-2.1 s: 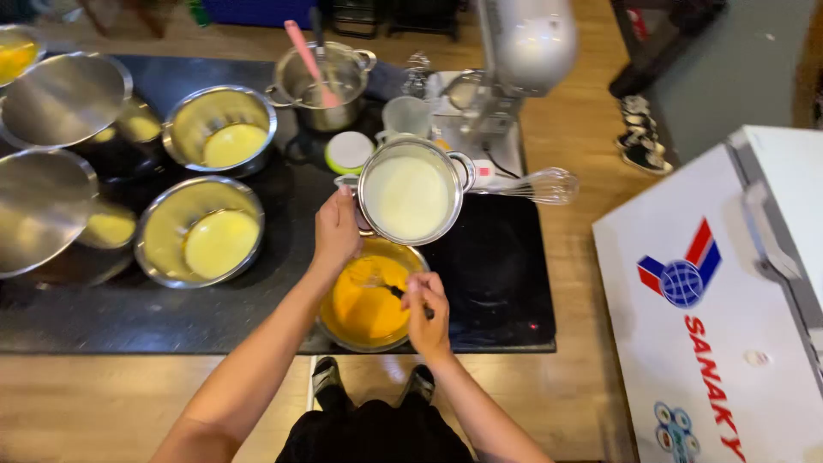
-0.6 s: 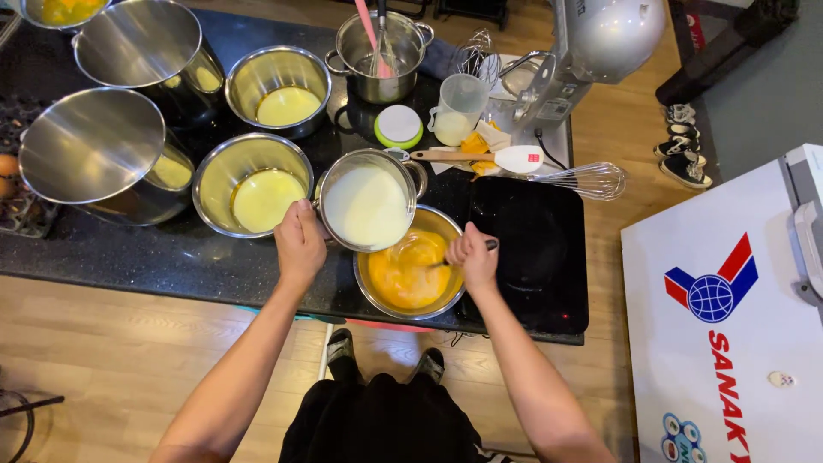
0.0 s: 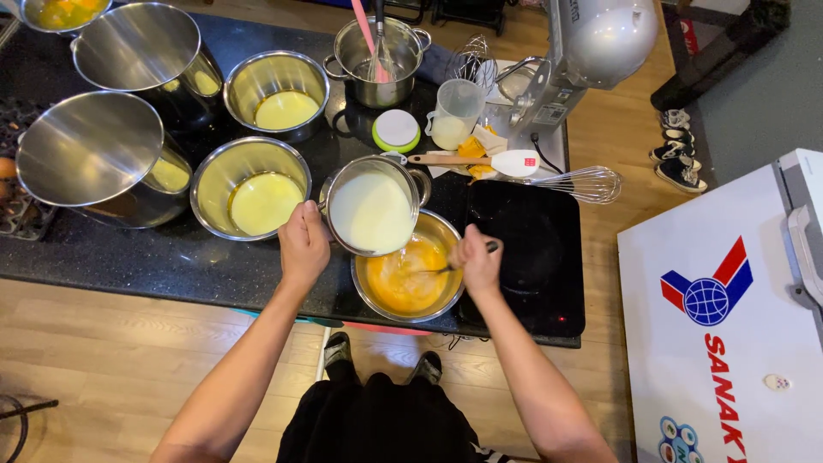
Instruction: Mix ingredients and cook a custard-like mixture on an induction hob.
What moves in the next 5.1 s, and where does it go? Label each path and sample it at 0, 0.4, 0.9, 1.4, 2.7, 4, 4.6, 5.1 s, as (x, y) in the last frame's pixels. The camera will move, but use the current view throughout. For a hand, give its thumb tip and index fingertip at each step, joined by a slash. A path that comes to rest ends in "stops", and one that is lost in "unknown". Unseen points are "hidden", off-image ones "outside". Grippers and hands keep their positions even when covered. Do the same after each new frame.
small two-handled steel pot: (373, 206) (376, 207) (374, 205) (364, 199) (361, 196) (382, 173) (372, 183) (360, 186)
black-handled whisk: (446, 269) (458, 254) (450, 270) (431, 261) (438, 266) (438, 263) (425, 263) (452, 253)
left hand: (311, 203)/(317, 224) (315, 201)/(320, 222) (318, 197)/(318, 217) (307, 195)/(306, 216) (323, 210)/(317, 215) (345, 207)/(319, 213) (339, 212)/(318, 217) (331, 209)/(311, 213)
right hand: (472, 225)/(475, 257) (488, 220)/(486, 254) (472, 226)/(477, 256) (463, 224)/(465, 252) (458, 220)/(462, 253) (457, 223)/(459, 255) (455, 225)/(453, 256) (476, 216)/(472, 252)

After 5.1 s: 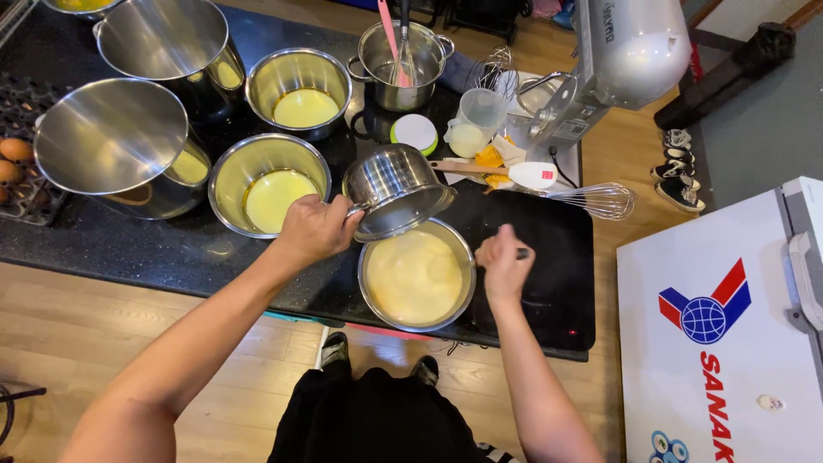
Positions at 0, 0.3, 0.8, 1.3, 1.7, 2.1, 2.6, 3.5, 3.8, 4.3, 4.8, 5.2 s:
small two-handled steel pot: (396, 192) (396, 197) (451, 161) (555, 234) stops
black-handled whisk: (477, 262) (445, 264) (441, 286) (474, 278) (461, 256) (433, 253) (460, 247) (440, 253) (434, 246) (428, 228) (437, 222) (446, 239)
left hand: (361, 213)/(341, 215) (360, 203)/(349, 203) (403, 139)/(411, 152) (518, 209)/(514, 223) (485, 188)/(476, 200) (284, 336)/(304, 359) (308, 288)/(316, 296) (335, 196)/(358, 227) (342, 194)/(357, 214) (336, 238)/(352, 251) stops
right hand: (503, 227)/(497, 262) (509, 241)/(489, 274) (478, 255)/(469, 283) (506, 274)/(486, 299) (494, 241)/(480, 271) (476, 228)/(466, 258) (478, 212)/(472, 247) (460, 205)/(461, 237) (452, 201)/(456, 230) (468, 198)/(461, 227) (484, 194)/(475, 228) (465, 202)/(463, 231)

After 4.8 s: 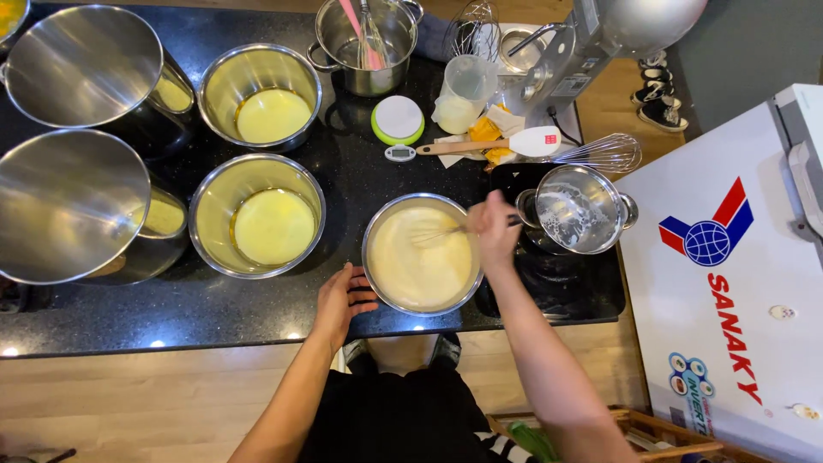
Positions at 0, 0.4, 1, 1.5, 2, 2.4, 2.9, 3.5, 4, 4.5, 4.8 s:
black-handled whisk: (460, 229) (472, 244) (459, 238) (447, 240) (459, 266) (453, 256) (455, 259) (457, 249) (460, 261) stops
right hand: (507, 191)/(502, 228) (485, 200)/(488, 232) (495, 203)/(492, 236) (486, 212)/(482, 245) (456, 252)/(461, 266) (463, 241)/(464, 249) (453, 245)/(465, 256) (473, 235)/(482, 249) (458, 245)/(474, 255) (449, 246)/(462, 254) (443, 245)/(464, 251)

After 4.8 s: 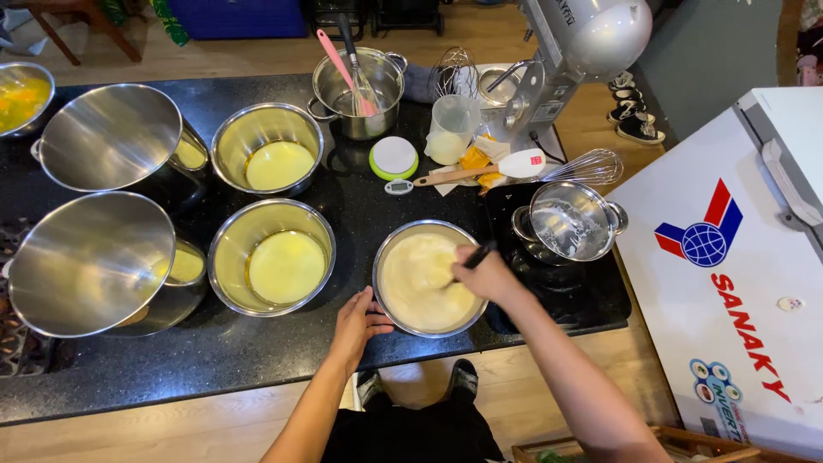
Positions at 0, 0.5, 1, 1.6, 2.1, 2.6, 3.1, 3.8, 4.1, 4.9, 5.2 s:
steel mixing bowl of egg mixture: (431, 278) (431, 278) (431, 278) (431, 278) (431, 278) (431, 278) (433, 277) (447, 257) (449, 266) stops
black-handled whisk: (460, 274) (458, 239) (394, 227) (433, 252) (444, 268) (450, 263) (501, 267) (522, 277) (554, 265) (595, 246) (595, 246)
pink silicone spatula: (345, 72) (345, 72) (345, 72) (345, 72) (345, 72) (345, 72) (345, 72) (345, 72) (345, 72) (345, 72) (351, 89)
left hand: (367, 289)/(379, 295) (361, 285)/(384, 294) (354, 289)/(381, 293) (345, 298)/(368, 299) (358, 299)/(374, 299) (364, 302)/(378, 300) (384, 300)/(400, 307) (411, 276)/(415, 281) (427, 212)/(412, 212) (401, 98)/(391, 96) (344, 52)/(339, 50)
right hand: (446, 263)/(466, 267) (454, 218)/(465, 225) (384, 206)/(393, 199) (421, 238)/(427, 232) (439, 262)/(455, 271) (453, 258)/(464, 261) (519, 252)/(531, 270) (557, 269)/(560, 284) (601, 256)/(600, 271) (729, 268)/(733, 273) unknown

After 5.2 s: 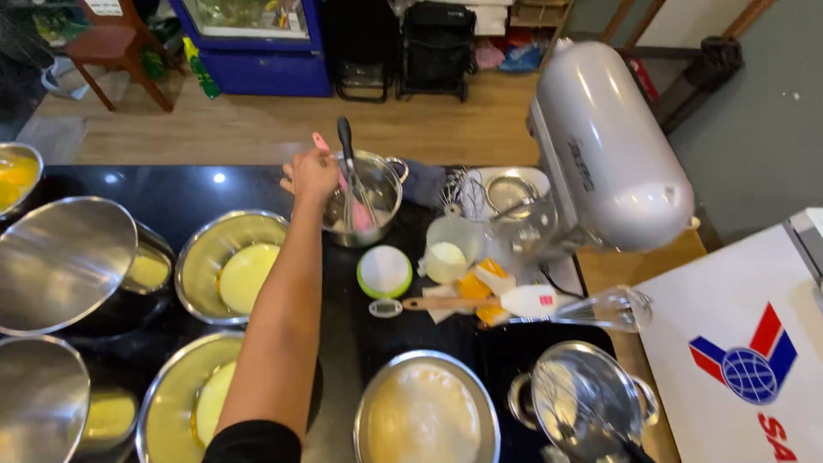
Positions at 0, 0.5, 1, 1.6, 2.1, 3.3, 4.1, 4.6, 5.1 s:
pink silicone spatula: (343, 184) (331, 179) (331, 212) (381, 235) (376, 198) (389, 244) (365, 239) (425, 244) (392, 250)
left hand: (331, 158)/(326, 154) (319, 148)/(318, 165) (321, 306)/(332, 275) (325, 309)/(332, 295) (328, 331)/(334, 316) (330, 348)/(336, 339) (324, 357)/(330, 349) (328, 339)/(334, 332) (328, 345)/(334, 337)

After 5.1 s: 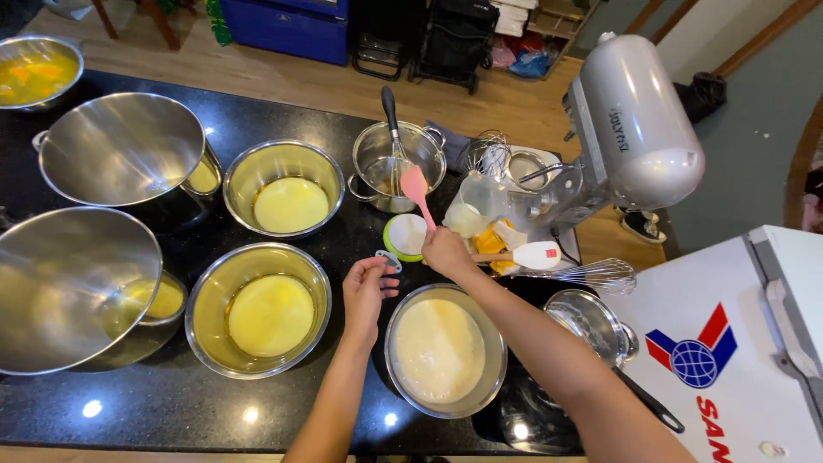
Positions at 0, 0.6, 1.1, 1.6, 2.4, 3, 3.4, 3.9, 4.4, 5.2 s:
steel mixing bowl of egg mixture: (445, 351) (445, 351) (445, 351) (445, 351) (445, 351) (456, 350) (489, 332) (534, 304) (565, 292) (600, 294)
pink silicone spatula: (423, 206) (405, 183) (421, 206) (449, 200) (438, 253) (442, 252) (490, 220) (553, 194) (590, 186) (629, 196)
left hand: (380, 266)/(385, 261) (387, 267)/(393, 264) (389, 262)/(396, 259) (378, 273)/(384, 269) (374, 360)/(373, 355) (405, 384)/(412, 391) (425, 355)/(432, 366) (469, 306)/(473, 331) (506, 292)/(507, 321) (551, 297)/(548, 325)
right hand: (428, 229)/(435, 241) (417, 207)/(428, 212) (438, 226)/(451, 233) (470, 215)/(483, 212) (472, 275)/(473, 269) (471, 278)/(470, 276) (518, 250)/(509, 260) (576, 229)/(560, 240) (608, 225)/(591, 234) (641, 242)/(627, 248)

